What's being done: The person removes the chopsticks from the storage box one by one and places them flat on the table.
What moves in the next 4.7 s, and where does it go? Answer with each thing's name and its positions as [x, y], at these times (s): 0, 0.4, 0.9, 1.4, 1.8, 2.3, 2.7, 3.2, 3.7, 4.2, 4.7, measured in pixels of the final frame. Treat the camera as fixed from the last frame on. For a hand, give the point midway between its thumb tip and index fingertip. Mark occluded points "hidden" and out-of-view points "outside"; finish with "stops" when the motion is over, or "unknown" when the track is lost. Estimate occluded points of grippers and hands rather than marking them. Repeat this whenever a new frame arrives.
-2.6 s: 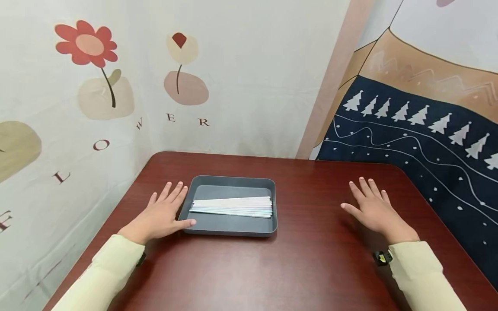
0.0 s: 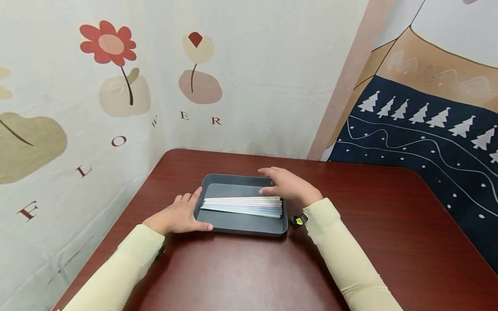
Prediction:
pink chopstick: [243, 198] [243, 198] [243, 198] [243, 198] [243, 196] [244, 196] [243, 197] [243, 196] [242, 195] [240, 188] [255, 182]
right hand: [252, 182] [239, 188] [233, 195] [233, 197] [234, 197] [234, 197] [233, 197] [233, 198] [233, 196] [233, 189] [249, 183]

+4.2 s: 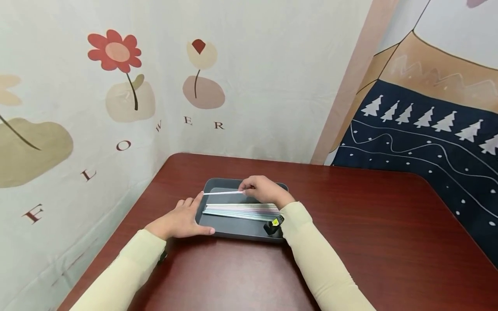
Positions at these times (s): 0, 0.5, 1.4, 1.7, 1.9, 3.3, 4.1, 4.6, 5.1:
pink chopstick: [242, 192] [257, 187] [321, 185] [325, 183] [328, 182] [333, 186] stops
right hand: [235, 192] [251, 187] [317, 187] [321, 186] [323, 185] [325, 179] [280, 177] [248, 188] [235, 198]

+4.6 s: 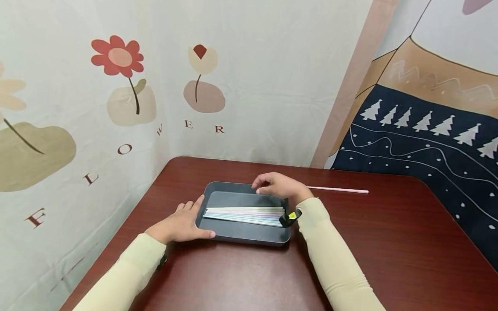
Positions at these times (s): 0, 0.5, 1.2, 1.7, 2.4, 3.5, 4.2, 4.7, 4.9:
cream chopstick: [245, 207] [245, 207] [245, 207] [245, 206] [245, 205] [253, 185] [292, 188] [328, 196] [332, 198]
right hand: [248, 191] [236, 201] [236, 207] [235, 207] [235, 206] [246, 187] [285, 190] [321, 197] [326, 199]

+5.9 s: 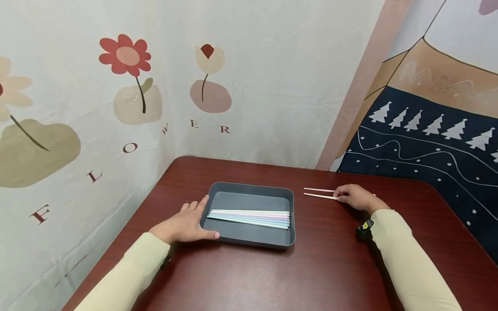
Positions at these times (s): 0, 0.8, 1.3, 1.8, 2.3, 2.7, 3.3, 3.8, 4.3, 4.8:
right hand: [331, 199] [316, 192] [282, 190] [253, 192] [239, 205] [239, 209] [240, 208] [239, 209] [239, 208] [239, 203]

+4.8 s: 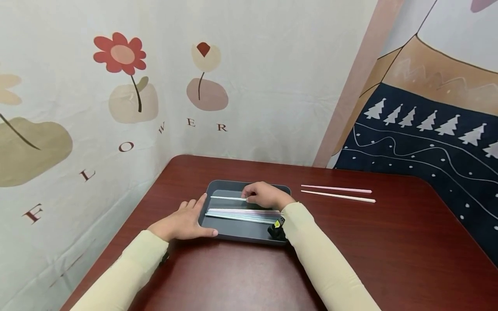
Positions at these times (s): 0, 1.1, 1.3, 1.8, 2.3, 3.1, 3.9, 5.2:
pale green chopstick: [247, 200] [280, 189] [295, 188] [330, 197] [336, 201] [336, 203] stops
right hand: [237, 201] [272, 189] [287, 189] [323, 197] [329, 202] [328, 205] [319, 196] [239, 199]

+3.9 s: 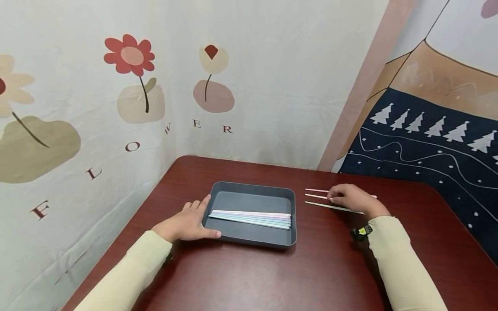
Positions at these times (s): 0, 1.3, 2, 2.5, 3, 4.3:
right hand: [324, 200] [243, 201] [241, 211] stops

